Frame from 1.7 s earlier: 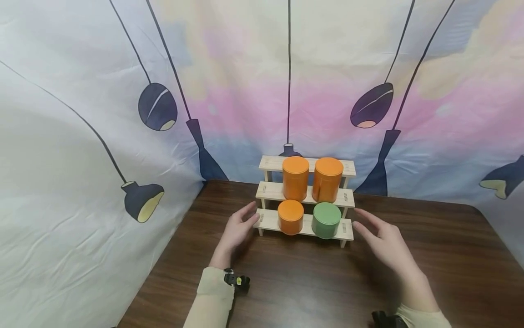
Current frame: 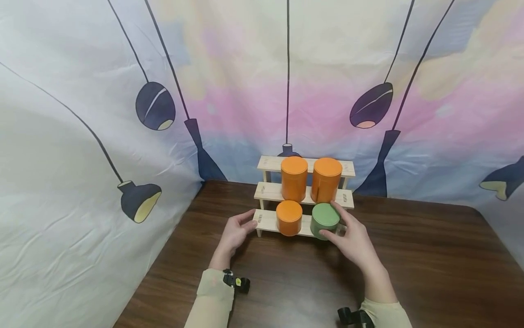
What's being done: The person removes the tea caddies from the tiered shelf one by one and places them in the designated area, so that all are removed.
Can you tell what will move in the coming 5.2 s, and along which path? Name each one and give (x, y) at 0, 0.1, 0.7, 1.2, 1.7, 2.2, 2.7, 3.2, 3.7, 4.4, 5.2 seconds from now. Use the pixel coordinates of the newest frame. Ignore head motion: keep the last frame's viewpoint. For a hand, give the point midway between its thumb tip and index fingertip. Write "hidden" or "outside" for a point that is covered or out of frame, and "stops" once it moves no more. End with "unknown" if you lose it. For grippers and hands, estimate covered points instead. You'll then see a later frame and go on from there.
short green tea caddy: (325, 221) (324, 221) (325, 221) (324, 221) (324, 222) (341, 221) (382, 225) (372, 231) (371, 233) stops
right hand: (319, 216) (320, 216) (318, 217) (318, 217) (318, 219) (339, 217) (381, 221) (368, 227) stops

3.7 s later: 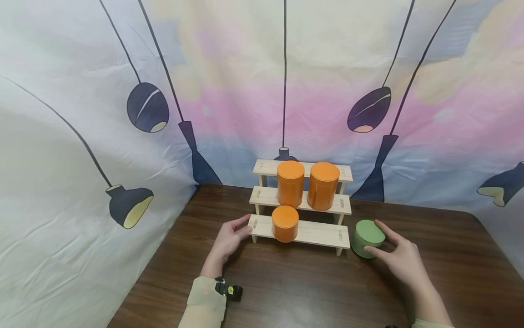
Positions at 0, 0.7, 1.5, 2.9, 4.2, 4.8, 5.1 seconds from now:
right hand: (364, 234) (363, 237) (365, 236) (310, 218) (278, 226) stops

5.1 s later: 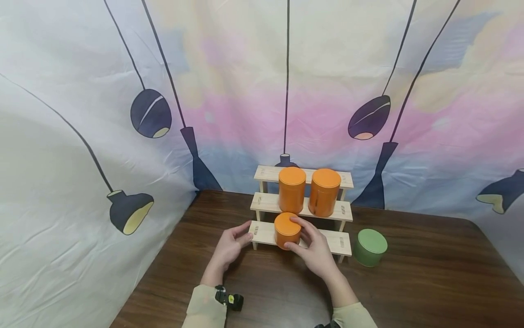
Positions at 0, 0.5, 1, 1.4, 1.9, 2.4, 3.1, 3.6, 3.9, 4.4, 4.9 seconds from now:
short orange tea caddy: (287, 231) (288, 231) (298, 232) (320, 234) (354, 233) (382, 233) (405, 235) (414, 240) (413, 245) (407, 251) (404, 254)
right hand: (281, 232) (281, 232) (291, 233) (315, 234) (351, 230) (381, 231) (405, 228) (412, 234) (413, 238) (404, 246) (400, 249)

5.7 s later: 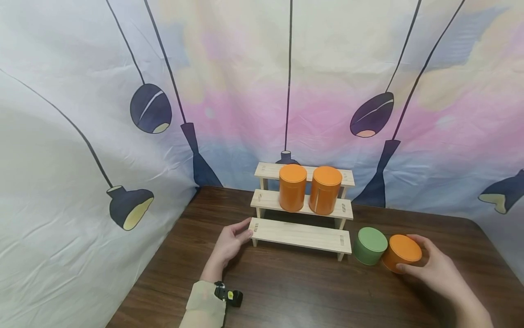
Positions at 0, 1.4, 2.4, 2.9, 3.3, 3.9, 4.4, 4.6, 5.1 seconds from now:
right hand: (398, 250) (398, 252) (401, 239) (408, 228) (382, 214) (335, 196) (322, 186) (317, 187) (315, 190)

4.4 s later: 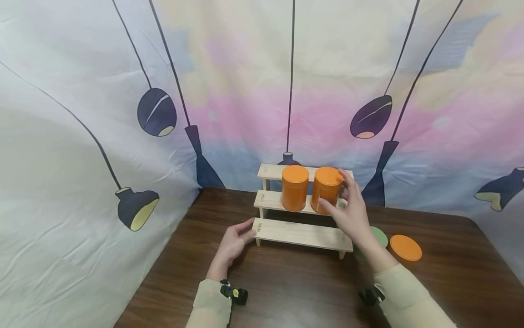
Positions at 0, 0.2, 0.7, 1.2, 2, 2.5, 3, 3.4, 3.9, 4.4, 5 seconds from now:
tall orange tea caddy: (327, 190) (326, 190) (326, 190) (326, 191) (330, 195) (344, 203) (388, 209) (424, 215) (437, 222) (451, 229) (442, 247)
right hand: (324, 186) (319, 186) (317, 190) (317, 188) (320, 194) (343, 201) (392, 209) (430, 215) (441, 220) (457, 224) (441, 234)

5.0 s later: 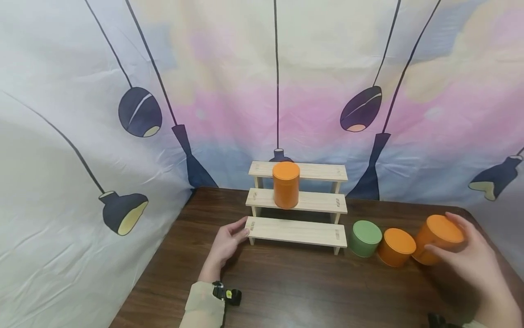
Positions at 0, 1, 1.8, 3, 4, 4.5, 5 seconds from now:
right hand: (435, 227) (432, 233) (433, 233) (450, 206) (306, 182) (285, 176) (275, 180)

